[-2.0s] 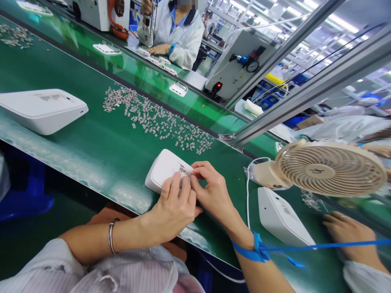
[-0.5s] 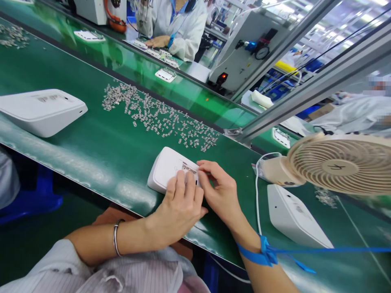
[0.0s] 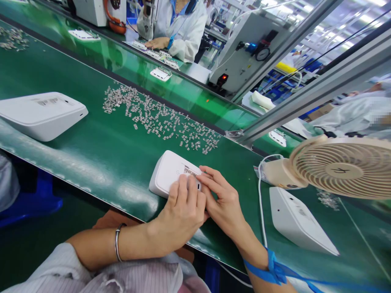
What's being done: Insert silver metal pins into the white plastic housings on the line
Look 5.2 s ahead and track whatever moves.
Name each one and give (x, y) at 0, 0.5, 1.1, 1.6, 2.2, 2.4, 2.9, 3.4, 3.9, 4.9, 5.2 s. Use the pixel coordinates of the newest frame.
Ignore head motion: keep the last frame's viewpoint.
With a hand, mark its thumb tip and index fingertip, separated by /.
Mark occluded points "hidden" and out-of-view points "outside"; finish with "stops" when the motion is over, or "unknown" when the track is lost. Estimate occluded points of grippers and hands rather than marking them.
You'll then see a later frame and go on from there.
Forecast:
white plastic housing: (175, 177) (169, 174) (67, 140) stops
white plastic housing: (299, 221) (299, 221) (297, 219) (166, 196) (174, 198) (170, 195) (171, 193) (172, 191) (173, 191) (64, 118) (47, 121)
white plastic housing: hidden hidden hidden hidden hidden hidden hidden hidden (351, 268) (205, 208) (182, 198)
left hand: (206, 204)/(198, 183) (190, 194)/(183, 175) (177, 198)/(179, 169) (197, 240)/(184, 204) (189, 224)/(191, 190) (189, 219)/(185, 186) (191, 215)/(184, 187) (189, 214)/(192, 194) (190, 212)/(191, 191) (106, 129)/(85, 108) (172, 215)/(173, 187)
right hand: (203, 183)/(193, 178) (220, 178)/(220, 172) (280, 223)/(300, 214) (221, 147)/(217, 141) (219, 152)/(215, 154) (223, 157)/(217, 157) (195, 176)/(190, 181) (195, 179)/(189, 185) (201, 186)/(191, 185) unknown

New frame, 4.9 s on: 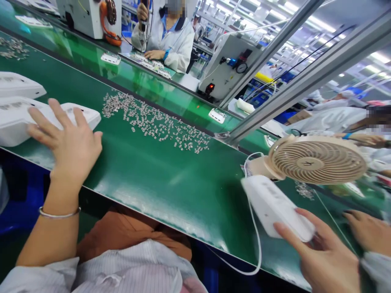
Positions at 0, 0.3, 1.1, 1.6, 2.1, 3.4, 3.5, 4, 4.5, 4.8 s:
white plastic housing: (68, 120) (53, 124) (53, 124) (63, 123) (56, 117) stops
white plastic housing: (199, 196) (178, 190) (177, 190) (177, 190) (177, 190) (175, 185) stops
left hand: (108, 130)/(88, 111) (170, 208)/(170, 183) (142, 170)/(118, 144) (28, 118)/outside (138, 177)/(124, 143) (198, 201)/(196, 180) (199, 200)/(195, 180) (198, 200)/(194, 183) stops

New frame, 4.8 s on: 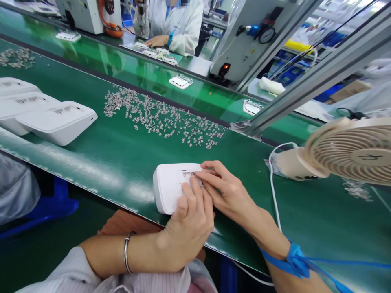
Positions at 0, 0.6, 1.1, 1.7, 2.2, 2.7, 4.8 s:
white plastic housing: (179, 188) (179, 187) (121, 156) (72, 118) (76, 115) stops
pile of silver metal pins: (162, 117) (162, 117) (162, 117) (162, 117) (173, 122) (173, 123) hidden
left hand: (206, 207)/(202, 184) (208, 205)/(201, 183) (142, 179)/(130, 173) (87, 138)/(66, 109) (133, 106)/(112, 94) (130, 94)/(119, 90) unknown
right hand: (205, 179)/(194, 178) (196, 172)/(193, 167) (198, 170)/(196, 164) (196, 171)/(192, 167) (195, 172)/(192, 167) (195, 172)/(192, 166) (191, 161)/(192, 161)

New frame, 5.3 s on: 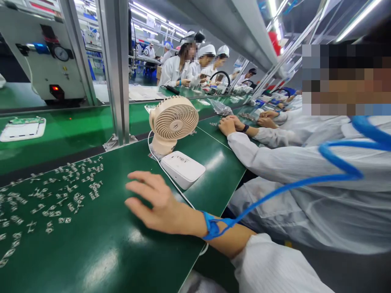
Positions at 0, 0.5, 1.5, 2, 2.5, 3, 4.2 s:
white plastic housing: (183, 169) (180, 169) (209, 240) (204, 258) (199, 277) (140, 277) outside
pile of silver metal pins: hidden (9, 227) (77, 207) (75, 197) (68, 194) (68, 208) (68, 208)
right hand: (130, 199)/(126, 189) (176, 182)/(182, 163) (217, 254)/(207, 233) unknown

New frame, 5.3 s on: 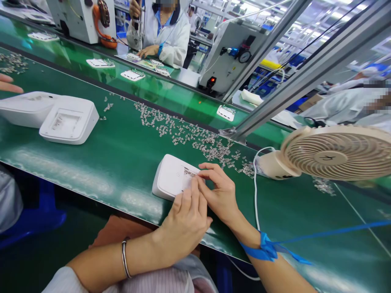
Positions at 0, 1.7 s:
left hand: (209, 214)/(202, 187) (188, 203)/(190, 186)
right hand: (198, 175)/(196, 178) (205, 173)/(201, 172)

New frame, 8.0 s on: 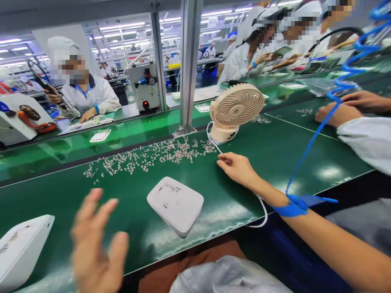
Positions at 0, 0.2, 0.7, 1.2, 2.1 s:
white plastic housing: (175, 205) (174, 206) (191, 212) (182, 215) (181, 216)
right hand: (218, 160)/(214, 158) (217, 153)/(213, 154) (209, 170)/(205, 172) (197, 203)/(198, 210) (192, 201)/(192, 209)

